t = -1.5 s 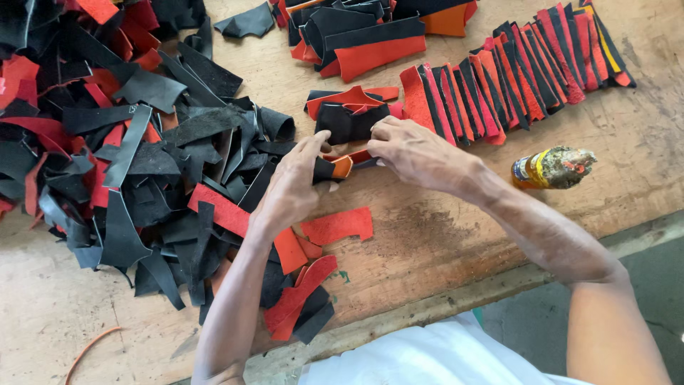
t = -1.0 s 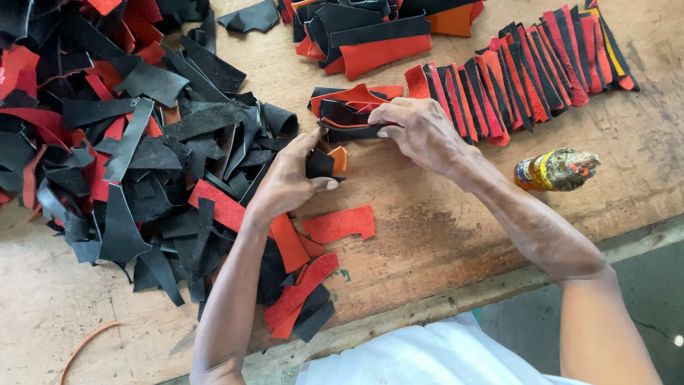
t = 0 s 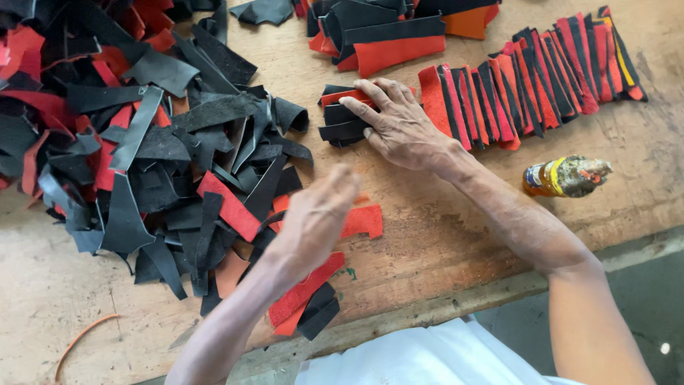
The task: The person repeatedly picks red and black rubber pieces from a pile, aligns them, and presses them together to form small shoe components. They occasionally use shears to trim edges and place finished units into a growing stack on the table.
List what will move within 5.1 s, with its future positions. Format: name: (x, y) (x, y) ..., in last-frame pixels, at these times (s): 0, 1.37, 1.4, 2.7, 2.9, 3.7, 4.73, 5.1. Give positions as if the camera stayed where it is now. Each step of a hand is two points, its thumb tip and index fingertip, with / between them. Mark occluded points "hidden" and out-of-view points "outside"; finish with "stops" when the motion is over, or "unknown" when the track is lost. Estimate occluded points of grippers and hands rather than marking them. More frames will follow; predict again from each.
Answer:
black tapered rubber piece with pointed corner: hidden (320, 202) (321, 202) (292, 193) (288, 189) (292, 179) (298, 180) (305, 180)
orange rubber strip: (360, 199) (306, 161) (310, 164) (344, 188) (329, 186) (323, 178) (332, 170) (332, 171)
paired black and red rubber strips: (344, 132) (359, 140) stops
left hand: (327, 205)/(354, 174) (309, 179)/(313, 163) (313, 180)/(317, 166) (284, 182)/(282, 164) (298, 195)/(274, 155) (298, 185)/(271, 142) (313, 202)/(295, 159) (319, 203)/(304, 159)
right hand: (366, 133)/(344, 98) (335, 187)/(331, 167) (332, 192)/(326, 172) (342, 187)/(336, 172) (332, 208)/(322, 164) (330, 216)/(317, 151) (343, 206)/(326, 139) (343, 209)/(326, 140)

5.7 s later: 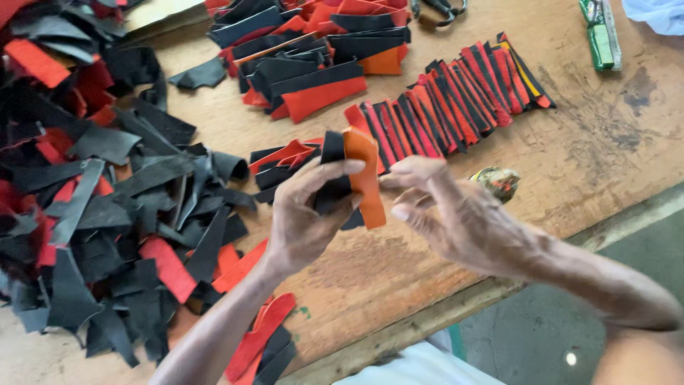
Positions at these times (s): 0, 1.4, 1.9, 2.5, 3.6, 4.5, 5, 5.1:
black tapered rubber piece with pointed corner: (333, 180) (380, 168) (313, 225) (290, 216) (284, 175) (289, 163) (295, 163) (298, 164)
orange rubber strip: (366, 179) (415, 133) (358, 232) stops
black-handled metal shears: (438, 11) hidden (383, 218) (332, 213) (355, 211) (345, 227) stops
left hand: (357, 201)/(358, 165) (392, 182)/(400, 157) (308, 225)/(290, 194) (279, 208)/(282, 184) (304, 215)/(290, 176) (311, 189)/(284, 145) (312, 188)/(286, 143) (316, 189)/(291, 144)

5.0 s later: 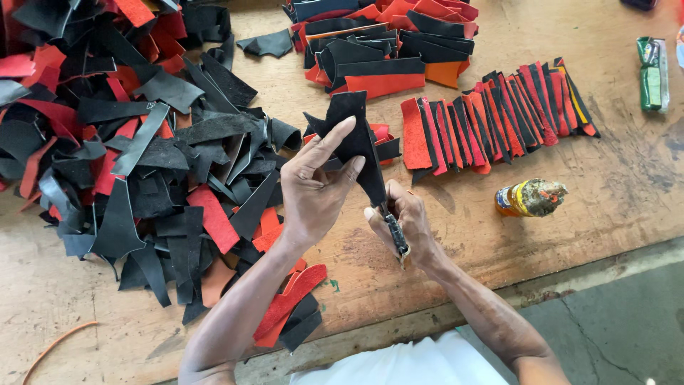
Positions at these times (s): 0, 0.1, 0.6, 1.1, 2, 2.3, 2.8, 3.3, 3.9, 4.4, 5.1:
black tapered rubber piece with pointed corner: (354, 137) (356, 138) (367, 149) (366, 149) (372, 153) (372, 156) (380, 166) (389, 192) (317, 161) (332, 187) (332, 188)
orange rubber strip: (405, 202) (405, 202) (405, 202) (405, 202) (405, 202) (405, 202) (405, 202) (405, 202) (405, 202) (394, 221) (353, 166)
black-handled metal shears: (384, 203) (385, 204) (392, 207) (389, 210) (394, 210) (394, 211) (396, 211) (402, 213) (358, 257) stops
left hand: (363, 163)/(351, 117) (366, 165)/(354, 120) (373, 171)/(366, 127) (374, 174)/(365, 127) (373, 177)/(367, 128) (373, 178)/(368, 129) (381, 188)/(379, 142) (391, 207)/(397, 164) (319, 171)/(325, 172) (335, 202)/(338, 182) (331, 203)/(337, 181)
right hand: (366, 209)/(380, 208) (365, 209)/(379, 204) (371, 204)/(381, 201) (373, 203)/(382, 204) (377, 203)/(382, 197) (378, 206)/(383, 203) (376, 202)/(385, 196) (379, 210)/(380, 191) (372, 288)/(388, 259) (398, 220)/(408, 191) (363, 195)/(359, 160)

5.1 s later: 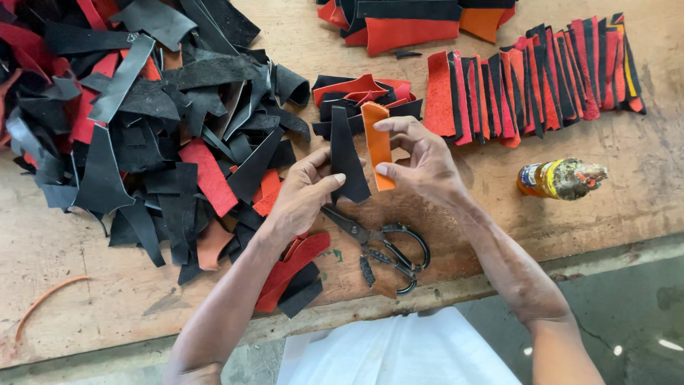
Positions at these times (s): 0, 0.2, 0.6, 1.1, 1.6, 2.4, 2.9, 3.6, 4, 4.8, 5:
black tapered rubber piece with pointed corner: (346, 160) (344, 157) (345, 156) (345, 157) (342, 157) (348, 156) (341, 152) (348, 150) (350, 153) (341, 153) (336, 150)
orange rubber strip: (378, 147) (373, 147) (368, 148) (365, 148) (363, 149) (406, 166) (372, 141) (394, 195) (380, 173) (366, 148) (360, 149)
left hand: (344, 177)/(353, 152) (342, 174)/(349, 150) (343, 174)/(349, 149) (342, 176)/(350, 152) (339, 176)/(347, 150) (346, 174)/(352, 154) (342, 169)/(347, 146) (349, 175)/(354, 155) (367, 191)/(360, 163) (350, 175)/(354, 155) (359, 183)/(355, 154)
right hand: (380, 171)/(381, 130) (375, 185)/(372, 127) (376, 187)/(368, 127) (373, 188)/(365, 127) (373, 185)/(368, 124) (399, 156)/(399, 141) (375, 177)/(372, 126) (397, 186)/(388, 159) (373, 155)/(390, 141) (363, 172)/(370, 115) (360, 174)/(368, 119)

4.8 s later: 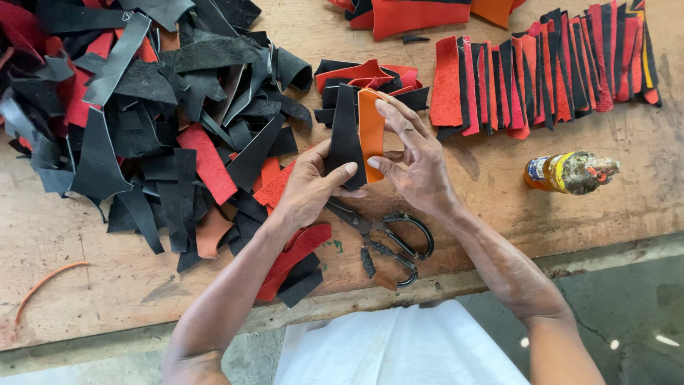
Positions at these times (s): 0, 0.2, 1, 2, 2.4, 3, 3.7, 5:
black tapered rubber piece with pointed corner: (345, 141) (341, 137) (369, 154) (382, 134) (380, 122) (361, 128) (367, 121) (367, 121)
orange rubber strip: (371, 136) (365, 137) (430, 167) (387, 124) (380, 111) (367, 113) (376, 111) (376, 111)
notched red rubber piece: (276, 187) (276, 187) (276, 187) (276, 187) (276, 187) (276, 187) (226, 192) (291, 152)
narrow black wedge rubber piece: (254, 155) (254, 155) (254, 155) (254, 155) (254, 155) (263, 101) (236, 137) (278, 152)
left hand: (353, 164)/(359, 143) (363, 172)/(359, 142) (360, 175)/(357, 148) (368, 137)/(363, 121) (363, 134)/(358, 93) (272, 126)/(265, 113) (216, 147)/(211, 132) (266, 145)/(270, 127)
right hand: (367, 161)/(377, 102) (364, 163)/(374, 106) (409, 148)/(412, 119) (411, 132)/(403, 121) (404, 115)/(402, 100) (391, 127)/(389, 104) (282, 193)/(266, 171) (323, 167)/(314, 136)

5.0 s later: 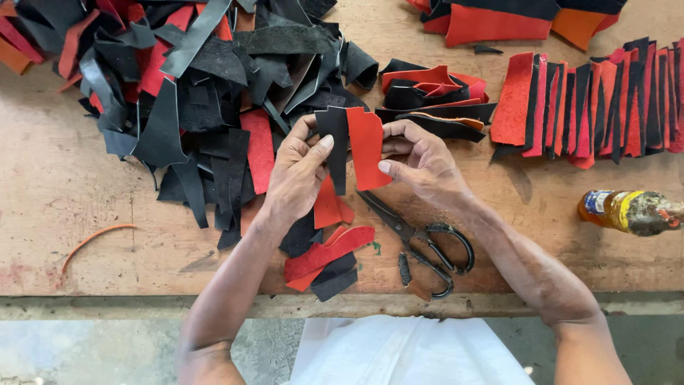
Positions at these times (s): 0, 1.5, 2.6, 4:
notched red rubber piece: (368, 149) (379, 135) (403, 117) (480, 165)
narrow black wedge rubber piece: (335, 144) (337, 136) (334, 127) (423, 163)
left hand: (329, 136)/(335, 119) (332, 145)/(323, 131) (336, 151)/(330, 124) (427, 164)/(437, 130)
right hand: (380, 167)/(377, 134) (389, 157)/(392, 123) (408, 139)/(411, 106) (469, 180)/(469, 149)

